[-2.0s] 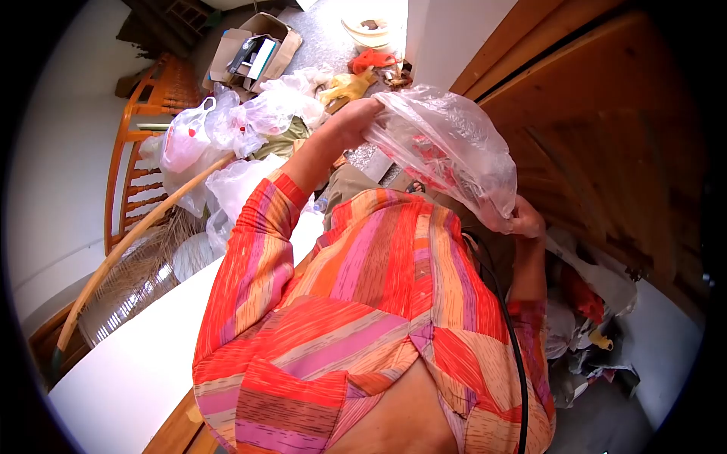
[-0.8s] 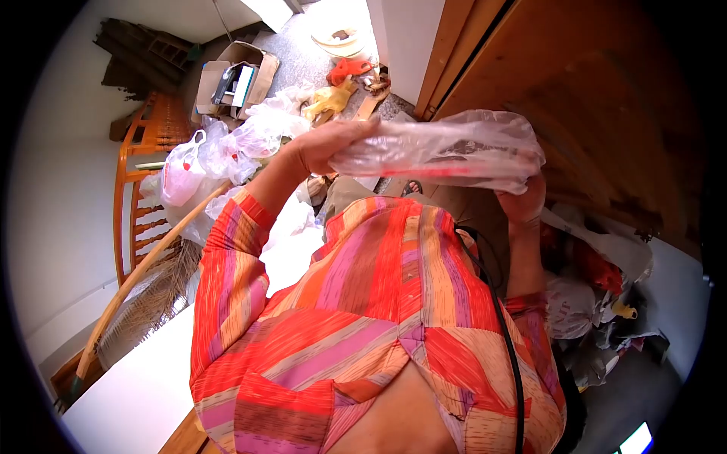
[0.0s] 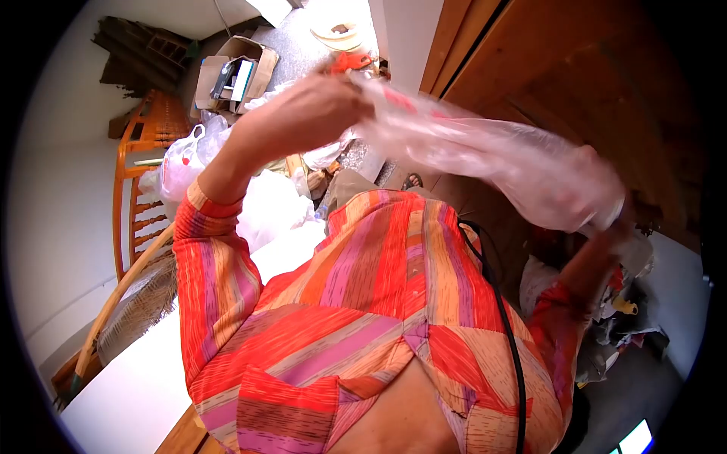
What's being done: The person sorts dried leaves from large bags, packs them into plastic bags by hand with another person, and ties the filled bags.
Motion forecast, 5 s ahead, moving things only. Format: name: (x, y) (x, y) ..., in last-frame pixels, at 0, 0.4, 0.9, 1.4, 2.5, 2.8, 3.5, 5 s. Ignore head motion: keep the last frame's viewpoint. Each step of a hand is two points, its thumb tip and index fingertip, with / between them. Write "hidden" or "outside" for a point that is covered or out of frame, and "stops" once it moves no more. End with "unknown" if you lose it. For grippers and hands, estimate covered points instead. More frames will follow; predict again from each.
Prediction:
clear plastic bag with red print: (494, 157) (465, 76) (465, 74) (418, 141) (420, 136) (413, 172) (465, 169) (596, 277)
left hand: (361, 111)/(361, 118) (372, 87)/(378, 84) (379, 121)/(389, 118) (347, 159)/(344, 162) (384, 58)/(402, 60) (363, 104)/(378, 105) (388, 98)/(399, 84) (583, 216)/(597, 222)
right hand: (577, 190)/(563, 181) (506, 130)/(495, 124) (482, 148)/(472, 141) (485, 148)/(472, 142) (489, 143)/(475, 139) (521, 185)/(493, 174) (544, 172)/(529, 160) (576, 328)/(588, 325)

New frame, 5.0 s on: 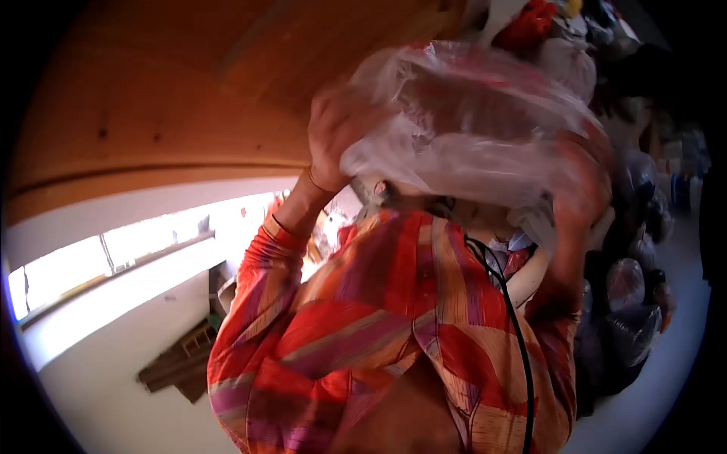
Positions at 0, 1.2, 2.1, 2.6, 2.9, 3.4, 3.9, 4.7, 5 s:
clear plastic bag with red print: (466, 125) (587, 162) (631, 140) hidden (656, 148) (673, 149) (671, 152) (676, 164) (677, 165)
left hand: (384, 136)/(394, 115) (578, 137)/(582, 131) (631, 102)/(629, 108) (674, 99)/(678, 96) (645, 120)/(643, 121) (671, 128)/(668, 128) (669, 135)/(667, 135) (675, 146)/(673, 145) (678, 149)/(676, 150)
right hand: (533, 160)/(532, 145) (598, 193)/(598, 189) (637, 184)/(639, 189) unknown

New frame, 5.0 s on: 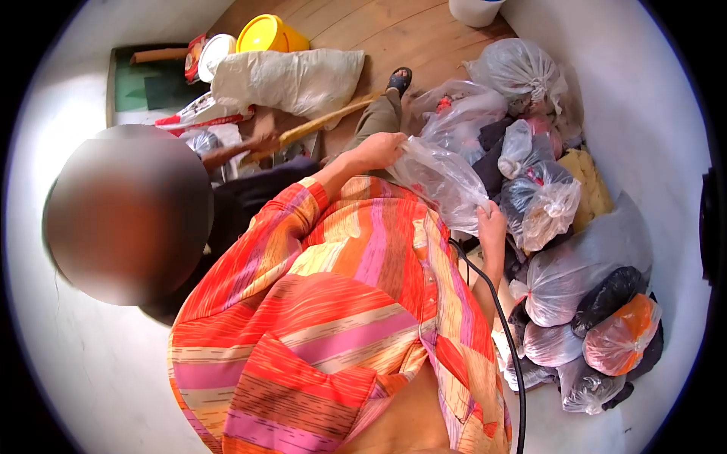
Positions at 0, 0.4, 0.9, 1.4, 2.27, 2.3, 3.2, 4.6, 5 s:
clear plastic bag with red print: (443, 182) (445, 70) outside outside (401, 46) (402, 47) (405, 72) (418, 80) (414, 84)
red plastic bag of dried leaves: hidden hidden hidden (449, 113) (449, 113) (449, 113) (447, 118) (447, 119) (435, 103)
left hand: (402, 150)/(404, 142) (419, 43)/(423, 44) outside outside (419, 40)/(427, 46) (418, 42)/(426, 48) (445, 113)/(459, 120) (453, 133)/(455, 131) (442, 115)/(443, 113)
right hand: (481, 207)/(482, 201) (480, 86)/(484, 88) (466, 3)/(480, 11) (480, 10)/(476, 18) (392, 64)/(393, 64) (391, 65)/(393, 65) (386, 85)/(389, 86) (401, 92)/(401, 93) (397, 98)/(395, 96)

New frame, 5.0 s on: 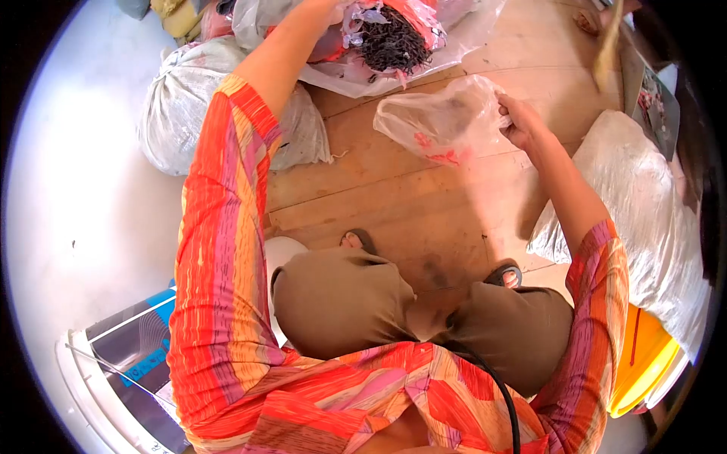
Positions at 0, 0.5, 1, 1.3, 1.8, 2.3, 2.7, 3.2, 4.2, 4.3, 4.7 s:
clear plastic bag with red print: (445, 121) (444, 131) (469, 151) (485, 159) (472, 157) (444, 125) (437, 122) stops
red plastic bag of dried leaves: (398, 32) (466, 65) (477, 92) (477, 107) (475, 142) (467, 148) stops
left hand: outside (444, 25)/(442, 27) (462, 100)/(461, 91) (458, 127)/(461, 122) (452, 154)/(451, 145) (445, 168)/(448, 143) (366, 77)/(368, 76) (346, 67)/(348, 63) (382, 69)/(380, 65) (384, 62)/(381, 54) (382, 54)/(369, 41)
right hand: (495, 93)/(498, 101) (507, 102)/(508, 110) (527, 128)/(526, 135) (532, 126)/(531, 132) (519, 159)/(528, 132) (489, 165)/(493, 128) (494, 160)/(497, 121) (493, 158)/(496, 119) (431, 51)/(424, 34) (414, 46)/(407, 25) (439, 32)/(440, 13)

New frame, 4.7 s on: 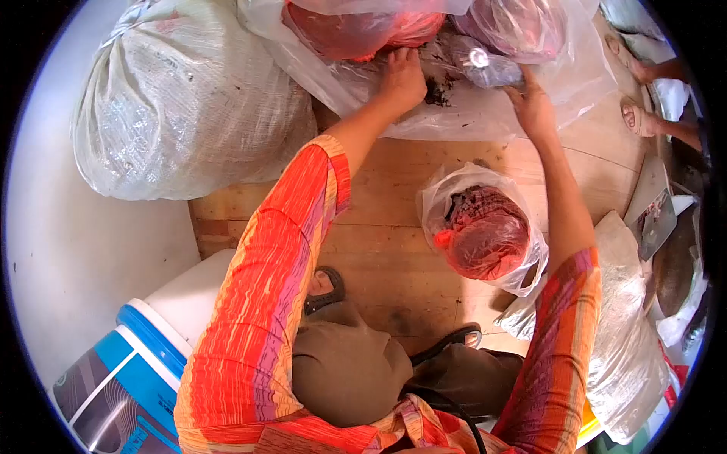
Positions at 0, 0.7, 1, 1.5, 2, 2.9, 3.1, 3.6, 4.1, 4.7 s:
small knotted clear bag of leaves: (486, 65) (532, 90) (521, 92) stops
small heap of loose dark dried leaves: (436, 91) (445, 89) (446, 83) (440, 100) (442, 98) (428, 88) (433, 94) (443, 77) (444, 76) (437, 71)
left hand: (421, 75)/(412, 51) (446, 62)/(430, 35) (450, 77)/(443, 66) (435, 99)/(422, 85) (434, 110)/(424, 89) (438, 74)/(435, 66) (438, 88)/(435, 79) (433, 88)/(440, 77) (439, 71)/(445, 65) (426, 80)/(422, 67)
right hand: (509, 87)/(519, 64) (534, 115)/(562, 105) (487, 151)/(485, 123) (482, 152)/(471, 135) (484, 144)/(475, 139) (471, 136)/(464, 122) (472, 142)/(461, 129) (482, 139)/(473, 134) (484, 144)/(476, 138) (479, 155)/(473, 145)

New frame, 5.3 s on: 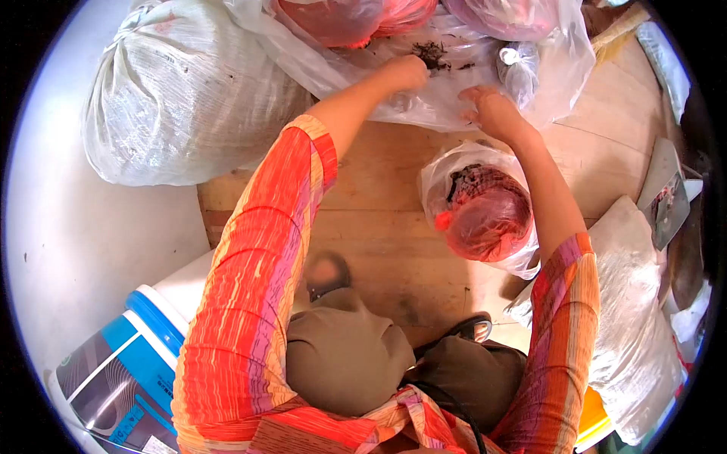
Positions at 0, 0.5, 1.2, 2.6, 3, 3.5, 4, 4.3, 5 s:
large clear plastic sack holding smaller bags: (420, 57) (420, 57) (428, 64) (425, 33) (427, 40) (412, 46) (409, 47) (405, 46) (403, 43)
small heap of loose dark dried leaves: (429, 54) (429, 54) (429, 54) (429, 54) (429, 54) (423, 60) (450, 69) (444, 69) (449, 72)
left hand: (422, 80)/(417, 79) (463, 91)/(460, 81) (465, 119)/(458, 114) (416, 102)/(405, 100) (447, 144)/(457, 131) (405, 65)/(395, 44) (454, 85)/(444, 58) (440, 48)/(421, 38) (460, 72)/(452, 63)
right hand: (466, 108)/(465, 96) (491, 130)/(485, 118) (499, 131)/(496, 131) (510, 134)/(501, 129) (477, 116)/(479, 86) (465, 121)/(464, 113) (467, 124)/(465, 115) (472, 127)/(470, 119) (473, 128)/(473, 120)

